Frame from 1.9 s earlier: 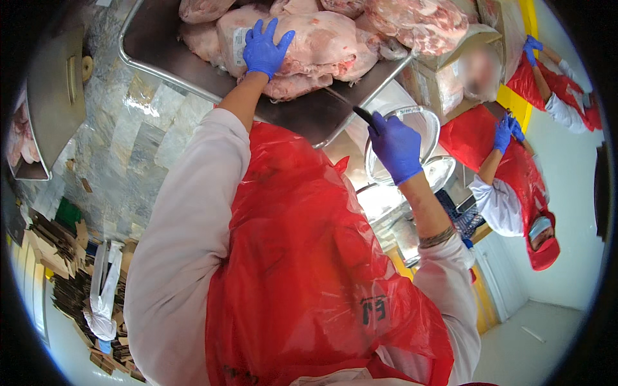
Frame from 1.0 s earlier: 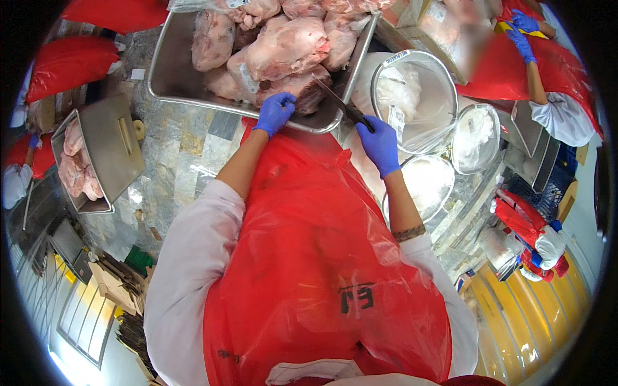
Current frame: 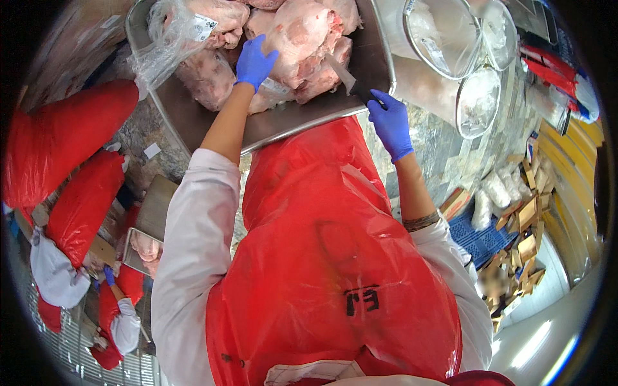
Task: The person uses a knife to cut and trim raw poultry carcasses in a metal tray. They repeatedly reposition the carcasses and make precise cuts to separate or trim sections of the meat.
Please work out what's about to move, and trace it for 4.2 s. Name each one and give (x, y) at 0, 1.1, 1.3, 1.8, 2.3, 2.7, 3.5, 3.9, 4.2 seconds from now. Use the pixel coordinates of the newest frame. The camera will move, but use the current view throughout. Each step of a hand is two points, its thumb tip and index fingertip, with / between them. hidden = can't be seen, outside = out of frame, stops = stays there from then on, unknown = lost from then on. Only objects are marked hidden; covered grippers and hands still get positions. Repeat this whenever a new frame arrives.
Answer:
black-handled knife: (352, 83) (362, 96) (365, 108) (366, 122) (364, 115) (356, 119) (329, 110) (335, 108) (360, 104)
large pale skin-on piece of raw meat: (301, 39) (298, 45) (300, 37) (296, 44) (318, 46) (316, 39) (298, 38) (292, 43) (300, 40)
left hand: (279, 52)/(262, 35) (284, 49)/(278, 34) (307, 57)/(307, 45) (317, 41)/(309, 38) (312, 35)/(310, 39) (324, 59)/(325, 57) (282, 61)/(262, 46) (281, 55)/(266, 45) (299, 57)/(271, 24)
right hand: (372, 101)/(372, 93) (363, 123)/(349, 115) (372, 133)/(358, 128) (373, 146)/(365, 149) (371, 137)/(364, 142) (367, 147)/(360, 143) (339, 130)/(341, 115) (347, 132)/(347, 121) (364, 128)/(361, 121)

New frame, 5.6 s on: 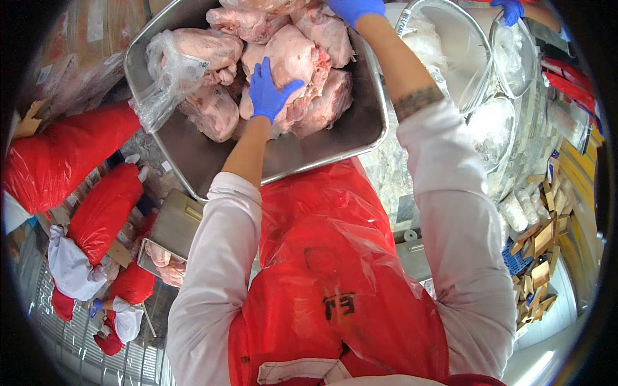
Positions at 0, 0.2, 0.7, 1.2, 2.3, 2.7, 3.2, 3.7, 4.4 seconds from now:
large pale skin-on piece of raw meat: (293, 73) (292, 77) (288, 84) (252, 90) (257, 133) (255, 135) (226, 141) (257, 136) (288, 80)
left hand: (299, 82)/(264, 59) (268, 67)/(258, 65) (258, 54)/(273, 55) (225, 74)/(248, 66) (228, 115)/(249, 101) (181, 126)/(212, 98) (194, 119)/(218, 98) (220, 94)/(239, 85) (274, 65)/(262, 58)
right hand: outside (359, 37)/(367, 36) (326, 53)/(319, 56) (241, 102)/(246, 70) (269, 107)/(275, 81) (293, 96)/(270, 79) (240, 142)/(274, 76) (299, 104)/(277, 97) (318, 99)/(319, 95)

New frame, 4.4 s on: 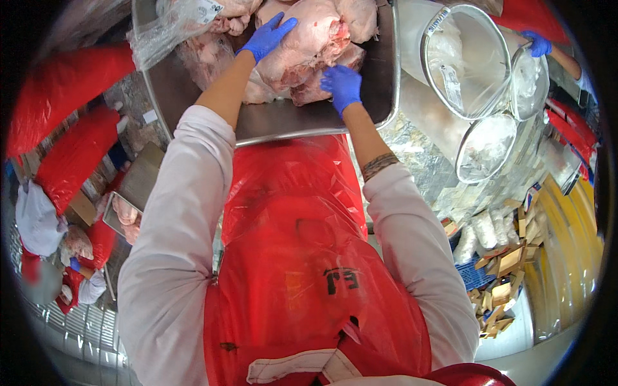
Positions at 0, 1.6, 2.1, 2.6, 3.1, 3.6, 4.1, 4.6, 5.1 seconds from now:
black-handled knife: hidden (356, 82) (326, 74) (316, 73) (276, 38) (300, 64) (311, 78) (328, 68) (323, 24)
left hand: (293, 23)/(280, 16) (273, 111)/(271, 111) (267, 118)/(264, 118) (272, 73)/(255, 65) (295, 62)/(269, 46) (290, 59)/(270, 45) (280, 58)/(260, 47) (291, 71)/(260, 48) (298, 83)/(265, 48)
right hand: (328, 68)/(329, 65) (377, 93)/(364, 74) (349, 80)/(327, 69) (320, 58)/(324, 56) outside/(253, 8) (316, 56)/(318, 65) (330, 100)/(334, 101) (370, 69)/(368, 76) outside

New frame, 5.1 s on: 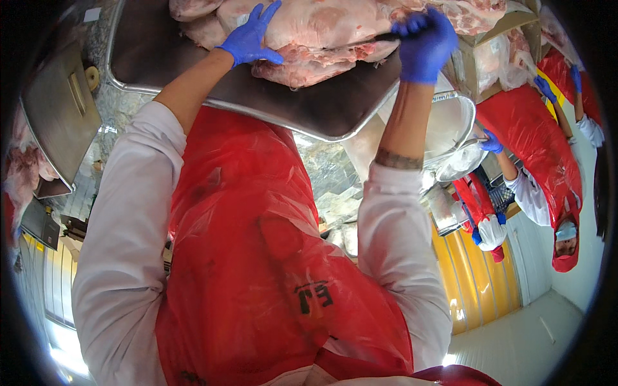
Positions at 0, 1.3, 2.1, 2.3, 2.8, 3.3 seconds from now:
black-handled knife: (373, 40) (346, 80) (335, 98) (332, 83) (353, 66) (350, 96)
left hand: (281, 59)/(278, 5) (283, 62)/outside (286, 59)/(281, 3) (287, 60)/(281, 3) (291, 61)/(288, 5) (316, 44)/(296, 1)
right hand: (431, 9)/(424, 20) (369, 97)/(366, 101) (324, 134)/(337, 117) (324, 113)/(332, 100) (363, 83)/(369, 79) (341, 126)/(360, 113)

